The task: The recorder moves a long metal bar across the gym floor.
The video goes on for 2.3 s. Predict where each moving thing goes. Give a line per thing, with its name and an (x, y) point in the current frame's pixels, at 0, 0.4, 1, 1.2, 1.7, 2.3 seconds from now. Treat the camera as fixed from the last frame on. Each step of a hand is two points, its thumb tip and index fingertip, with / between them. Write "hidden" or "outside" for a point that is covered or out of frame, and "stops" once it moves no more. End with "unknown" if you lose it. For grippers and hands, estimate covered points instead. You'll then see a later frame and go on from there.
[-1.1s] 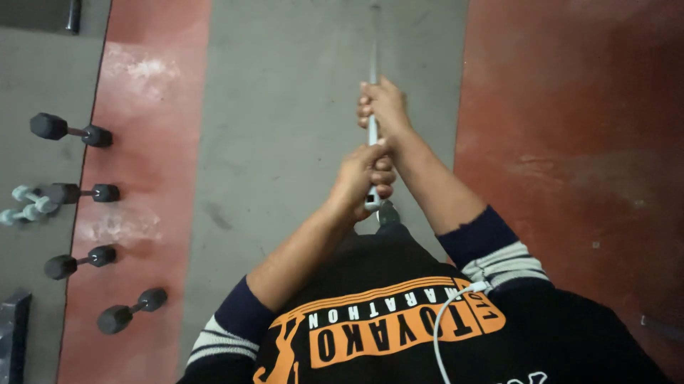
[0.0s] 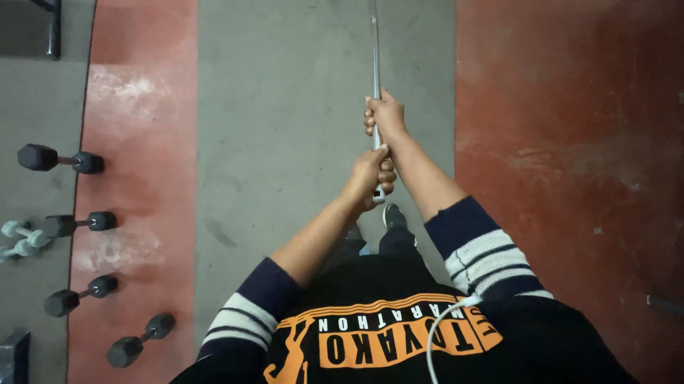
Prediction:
long silver metal pole: (376, 94) (364, 100) (371, 131) (356, 123) (359, 123) (374, 131)
left hand: (385, 149)/(383, 159) (379, 162)/(378, 175) (407, 209)/(404, 208) (387, 184)/(383, 188) (385, 183)/(383, 187) (400, 191)/(400, 201)
right hand: (367, 99)/(368, 98) (357, 115)/(355, 110) (365, 149)/(364, 132) (349, 131)/(347, 118) (353, 137)/(351, 120) (366, 147)/(367, 144)

